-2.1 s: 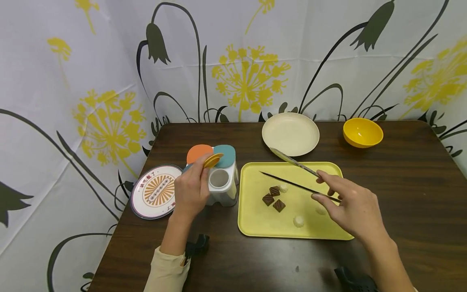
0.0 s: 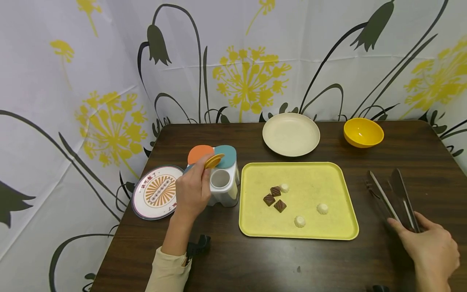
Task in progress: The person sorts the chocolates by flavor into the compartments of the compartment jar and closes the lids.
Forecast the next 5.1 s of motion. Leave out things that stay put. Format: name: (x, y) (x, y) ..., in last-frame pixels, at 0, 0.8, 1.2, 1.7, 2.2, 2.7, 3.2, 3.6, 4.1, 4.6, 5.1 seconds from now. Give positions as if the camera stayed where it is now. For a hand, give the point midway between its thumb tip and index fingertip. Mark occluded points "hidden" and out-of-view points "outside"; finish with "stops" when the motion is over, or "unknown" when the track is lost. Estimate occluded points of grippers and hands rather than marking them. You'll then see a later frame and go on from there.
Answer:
yellow jar lid: (214, 161) (214, 160) (214, 161) (215, 161) (214, 161) (214, 163) (215, 171) (221, 176) stops
left hand: (203, 162) (203, 162) (203, 162) (202, 164) (203, 164) (205, 164) (209, 168) stops
right hand: (394, 215) (393, 214) (401, 203) (311, 186) (239, 178) (216, 174) (214, 178) (214, 182) stops

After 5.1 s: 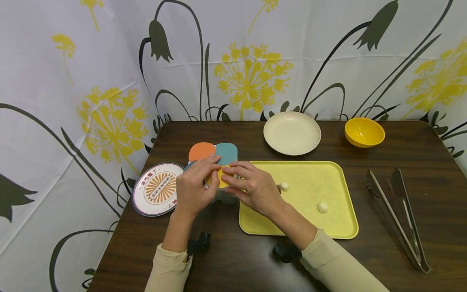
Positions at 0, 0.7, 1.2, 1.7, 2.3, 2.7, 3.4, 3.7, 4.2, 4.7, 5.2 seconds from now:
yellow jar lid: (222, 177) (222, 177) (221, 177) (221, 177) (222, 175) (222, 170) (224, 161) (223, 159) (221, 157) stops
dark blue jar lid: (188, 166) (188, 166) (188, 166) (188, 166) (198, 178) (205, 186) (214, 186) (218, 184) (222, 185) stops
left hand: (210, 169) (210, 169) (210, 170) (210, 170) (204, 170) (205, 182) (213, 185) (215, 183) (218, 182) stops
right hand: (215, 183) (215, 183) (214, 183) (215, 183) (215, 182) (219, 176) (219, 175) (221, 173) (221, 183) stops

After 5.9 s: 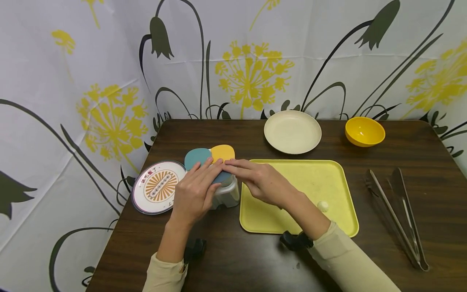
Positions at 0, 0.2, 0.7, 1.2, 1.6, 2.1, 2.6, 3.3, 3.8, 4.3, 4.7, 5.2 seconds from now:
metal tongs: (401, 214) (401, 214) (401, 214) (401, 214) (398, 206) (399, 207) (400, 206) (371, 209) (356, 218) (357, 214) (357, 212) (345, 202)
dark blue jar lid: (223, 177) (221, 173) (220, 168) stops
round white chocolate: (323, 206) (323, 206) (323, 206) (323, 206) (323, 206) (323, 206) (323, 206) (323, 206) (323, 206) (324, 204) (322, 202) (308, 190)
right hand: (222, 173) (224, 173) (255, 174) (338, 178) (385, 195) (389, 205) (389, 207) (361, 210) (348, 217) (348, 215) (348, 212) (335, 203)

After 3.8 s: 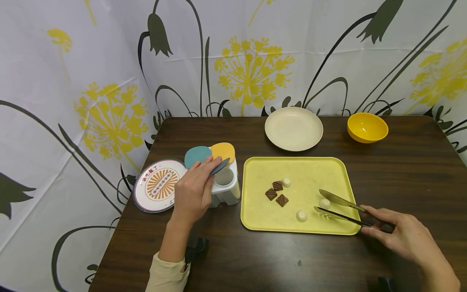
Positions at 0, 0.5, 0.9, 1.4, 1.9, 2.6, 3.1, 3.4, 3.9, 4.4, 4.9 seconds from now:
metal tongs: (358, 216) (359, 213) (359, 211) (346, 200) (303, 187) (262, 183) (261, 184) (267, 186) (317, 195) (342, 220) (341, 225)
round white chocolate: (324, 204) (325, 202) (323, 200) (309, 188) (265, 178) (225, 176) (227, 190) hidden hidden hidden hidden
right hand: (350, 215) (350, 213) (350, 209) (336, 201) (297, 188) (257, 183) (255, 182) (260, 184) (304, 193) (329, 219) (329, 225)

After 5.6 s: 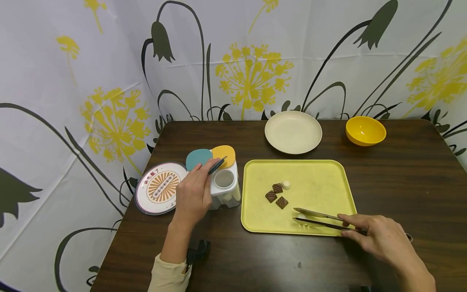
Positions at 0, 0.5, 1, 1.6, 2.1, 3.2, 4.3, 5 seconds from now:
metal tongs: (339, 223) (338, 214) (318, 189) (275, 179) (263, 178) (289, 173) (320, 188) (317, 186)
round white chocolate: (301, 217) (298, 206) (275, 182) (235, 175) (226, 175) hidden hidden hidden
right hand: (328, 224) (329, 216) (310, 191) (266, 181) (257, 179) (280, 174) (308, 188) (306, 187)

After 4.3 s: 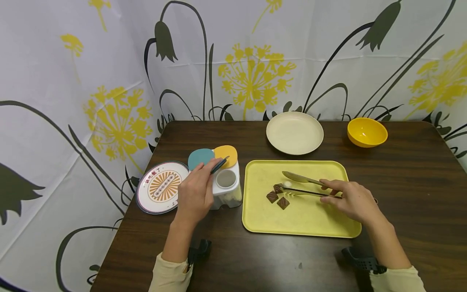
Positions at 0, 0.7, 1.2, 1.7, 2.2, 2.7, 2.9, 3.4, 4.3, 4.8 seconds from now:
metal tongs: (321, 189) (318, 187) (322, 185) (322, 182) (317, 182) (313, 178) (304, 177) (267, 180) (262, 179) (273, 178)
round white chocolate: (287, 185) (288, 182) (289, 179) (288, 178) (287, 176) (280, 171) (269, 170) (230, 178) (230, 196) hidden
right hand: (309, 189) (308, 188) (312, 186) (312, 183) (307, 184) (303, 181) (296, 179) (262, 180) (258, 180) (267, 179)

